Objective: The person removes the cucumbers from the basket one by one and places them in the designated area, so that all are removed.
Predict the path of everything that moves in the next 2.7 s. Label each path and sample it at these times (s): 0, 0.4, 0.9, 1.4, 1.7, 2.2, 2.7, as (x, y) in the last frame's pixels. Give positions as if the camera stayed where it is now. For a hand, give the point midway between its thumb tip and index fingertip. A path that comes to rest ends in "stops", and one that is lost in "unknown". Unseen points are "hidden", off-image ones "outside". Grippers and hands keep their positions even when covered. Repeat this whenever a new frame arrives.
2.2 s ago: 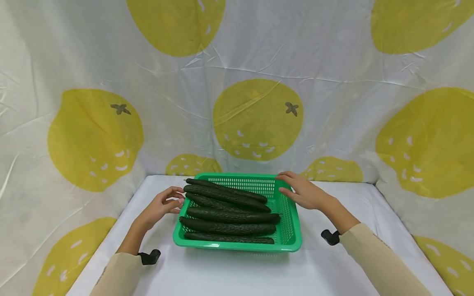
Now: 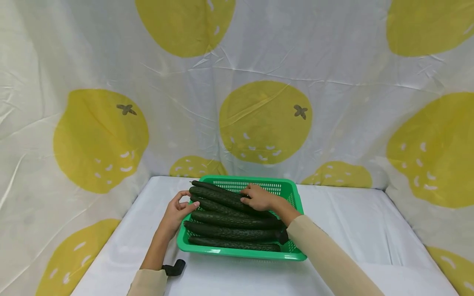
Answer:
dark green cucumber: (231, 194) (232, 193) (235, 193) (237, 193) (241, 187) (247, 182) (263, 184)
right hand: (235, 197) (234, 196) (235, 198) (234, 195) (239, 189) (248, 184) (264, 185)

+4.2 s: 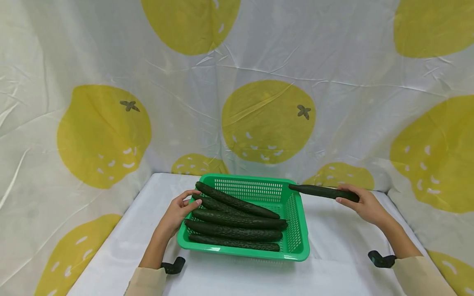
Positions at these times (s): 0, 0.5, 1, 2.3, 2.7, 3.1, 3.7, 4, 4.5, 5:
dark green cucumber: (336, 194) (345, 201) (344, 205) stops
right hand: (333, 195) (341, 201) (335, 205) (328, 193) (311, 183) (286, 181) (259, 182) (256, 178) (240, 182) (236, 192)

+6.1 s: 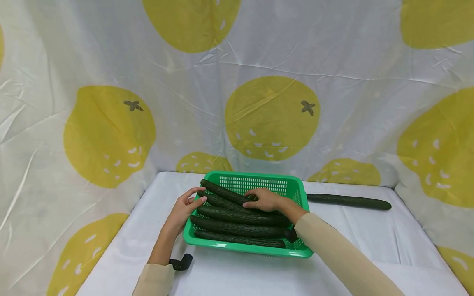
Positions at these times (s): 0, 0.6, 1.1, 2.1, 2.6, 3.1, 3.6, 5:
dark green cucumber: (242, 200) (245, 193) (250, 185) (278, 184) (305, 185) (334, 190) (357, 201) (356, 211)
right hand: (238, 202) (241, 194) (246, 186) (279, 185) (303, 186) (332, 191) (355, 201) (344, 206)

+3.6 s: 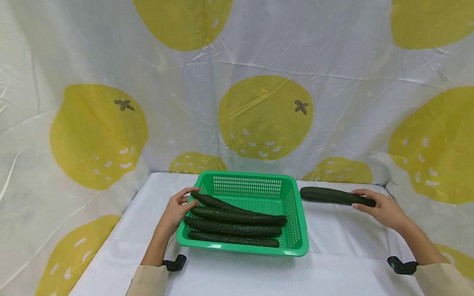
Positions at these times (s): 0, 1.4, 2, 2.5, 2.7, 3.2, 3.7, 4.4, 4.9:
dark green cucumber: (350, 199) (348, 209) stops
right hand: (348, 200) (337, 204) (307, 186) (273, 180) (263, 178) (244, 182) (235, 194) (234, 207) (232, 210)

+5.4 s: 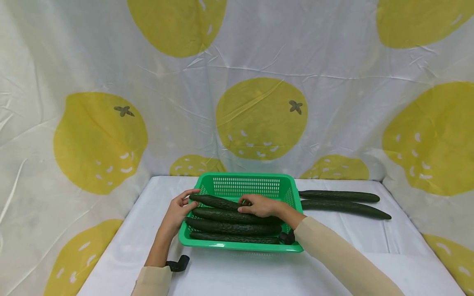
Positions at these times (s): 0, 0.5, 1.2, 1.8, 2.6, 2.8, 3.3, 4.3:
dark green cucumber: (236, 206) (236, 201) (237, 188) (247, 184) (287, 185) (296, 188) (318, 192) (353, 205)
right hand: (232, 209) (233, 203) (233, 190) (244, 186) (284, 188) (292, 189) (315, 191) (344, 204)

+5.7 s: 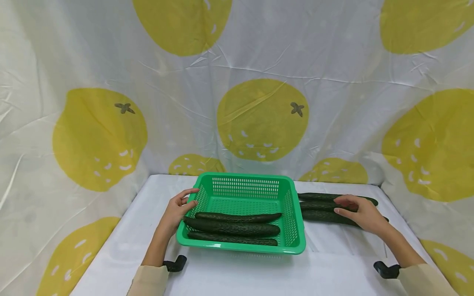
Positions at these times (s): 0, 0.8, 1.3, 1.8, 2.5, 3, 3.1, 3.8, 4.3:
right hand: (330, 206) (302, 187) (275, 184) (248, 185) (232, 201) (234, 213) (235, 215) (237, 220) (237, 219)

